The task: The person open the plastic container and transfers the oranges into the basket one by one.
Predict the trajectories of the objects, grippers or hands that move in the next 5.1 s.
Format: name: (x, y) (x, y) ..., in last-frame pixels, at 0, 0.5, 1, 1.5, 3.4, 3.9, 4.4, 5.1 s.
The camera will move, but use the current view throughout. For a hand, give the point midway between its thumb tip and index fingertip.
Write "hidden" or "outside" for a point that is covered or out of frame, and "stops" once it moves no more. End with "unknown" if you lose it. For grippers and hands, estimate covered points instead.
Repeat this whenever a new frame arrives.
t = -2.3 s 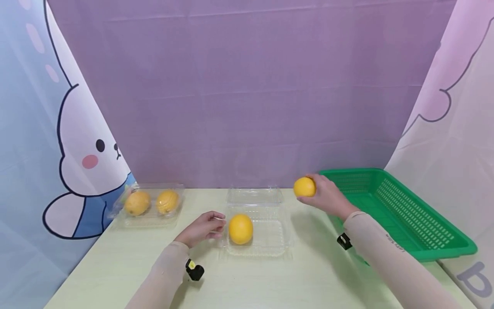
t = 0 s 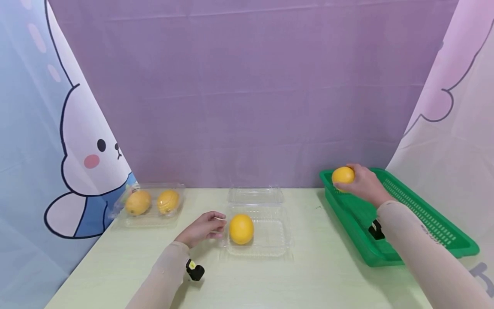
oval yellow-orange fruit: (343, 179) (351, 180) (360, 183) (366, 186) (379, 209) hidden hidden (383, 210)
right hand: (339, 175) (347, 176) (356, 178) (362, 181) (377, 205) unknown

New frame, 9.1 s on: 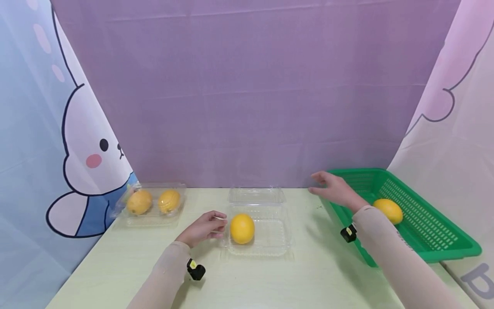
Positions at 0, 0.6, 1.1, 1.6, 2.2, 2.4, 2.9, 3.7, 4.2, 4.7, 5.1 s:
right hand: (307, 183) (292, 192) (281, 200) (269, 207) (253, 217) (248, 219) (241, 223) (237, 224) stops

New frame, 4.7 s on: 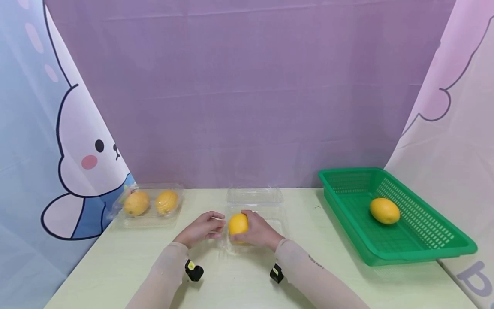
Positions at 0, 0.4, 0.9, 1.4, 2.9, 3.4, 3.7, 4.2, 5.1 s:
oval yellow-orange fruit: (239, 228) (239, 228) (240, 226) (243, 223) (255, 216) (264, 211) (270, 210) (279, 206) (297, 198)
right hand: (235, 225) (235, 225) (236, 224) (239, 221) (250, 214) (259, 211) (265, 209) (274, 205) (294, 196)

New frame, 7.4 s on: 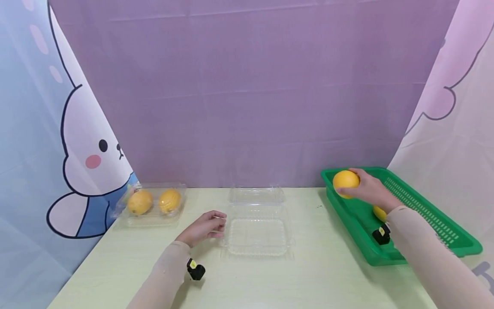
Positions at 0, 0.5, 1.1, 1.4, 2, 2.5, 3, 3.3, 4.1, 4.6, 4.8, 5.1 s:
oval yellow-orange fruit: (346, 184) (349, 186) (350, 189) (351, 191) (353, 196) (354, 199) (352, 201) (352, 202) (354, 205) stops
right hand: (343, 179) (347, 182) (348, 185) (348, 187) (352, 192) (354, 196) (353, 197) (352, 199) (350, 204) (354, 198) (355, 194) (353, 192)

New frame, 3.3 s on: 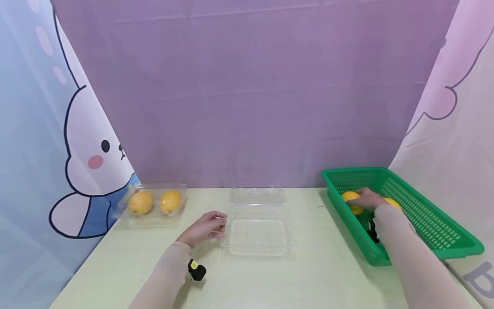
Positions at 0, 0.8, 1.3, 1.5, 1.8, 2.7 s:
right hand: (352, 200) (351, 204) (354, 199) (356, 194) (354, 192) (342, 180)

